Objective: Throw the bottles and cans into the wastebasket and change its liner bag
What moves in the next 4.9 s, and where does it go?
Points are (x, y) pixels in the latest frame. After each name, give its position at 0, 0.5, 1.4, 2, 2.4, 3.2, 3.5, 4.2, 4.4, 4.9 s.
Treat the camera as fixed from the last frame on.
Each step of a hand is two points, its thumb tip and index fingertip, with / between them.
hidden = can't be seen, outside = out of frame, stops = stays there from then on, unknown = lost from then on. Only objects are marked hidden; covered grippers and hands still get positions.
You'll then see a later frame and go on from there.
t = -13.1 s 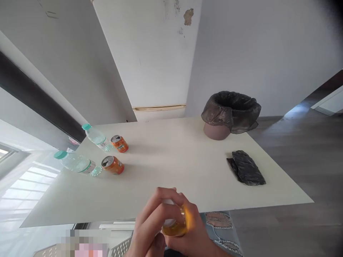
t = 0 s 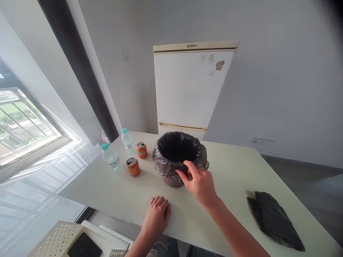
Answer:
black liner bag: (180, 155) (181, 162) stops
clear water bottle with teal cap: (112, 158) (112, 158) (108, 155) (177, 133) (188, 150) (189, 158) stops
clear water bottle with teal cap: (128, 141) (128, 141) (128, 141) (128, 141) (128, 141) (128, 141) (128, 141) (125, 123) (129, 99) (179, 137)
left hand: (167, 204)/(167, 211) (154, 201)/(152, 213) (113, 146)/(100, 144) (180, 123)/(171, 118) (190, 152)/(192, 145) (162, 130)/(161, 128) (131, 130)/(127, 122) (115, 118)/(113, 113) (117, 100)/(104, 88) (172, 125)/(170, 120)
right hand: (178, 170)/(182, 166) (212, 167)/(213, 168) (205, 176)/(205, 176) stops

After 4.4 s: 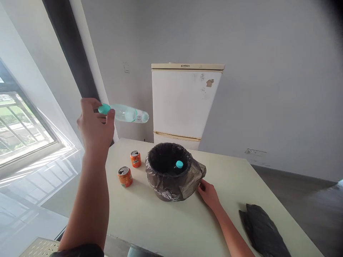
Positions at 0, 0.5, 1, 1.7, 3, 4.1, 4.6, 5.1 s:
clear water bottle with teal cap: (124, 114) (168, 149) (171, 161) stops
orange soda can: (125, 177) (125, 177) (125, 177) (125, 177) (116, 153) (168, 164) (162, 169) (160, 168)
left hand: (114, 113)/(103, 102) (163, 136)/(162, 132) (171, 153)/(174, 150) (128, 153)/(122, 147) (116, 152)/(102, 145) (170, 165)/(165, 165) (165, 170)/(165, 169) (129, 144)/(127, 141)

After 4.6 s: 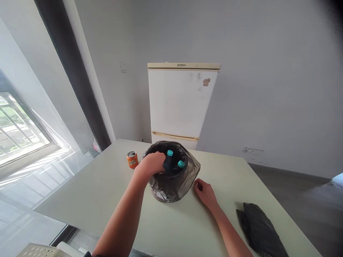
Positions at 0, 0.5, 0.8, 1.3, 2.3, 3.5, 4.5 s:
black liner bag: (171, 173) (171, 173) (171, 173) (171, 173) (171, 173) (169, 171) (167, 161)
orange soda can: (132, 160) (132, 160) (132, 160) (130, 156) (160, 161) (163, 169) hidden
left hand: (161, 170)/(161, 169) (124, 144)/(122, 142) (135, 158)/(126, 151) (133, 153)/(126, 150) (163, 167)/(162, 159) (147, 171)/(148, 176) (138, 166)/(130, 148)
right hand: (196, 186)/(195, 187) (195, 186)/(195, 187) (196, 186)/(195, 187) (196, 186)/(195, 188) (196, 187)/(195, 187) (202, 167)/(193, 170) (204, 174)/(207, 152)

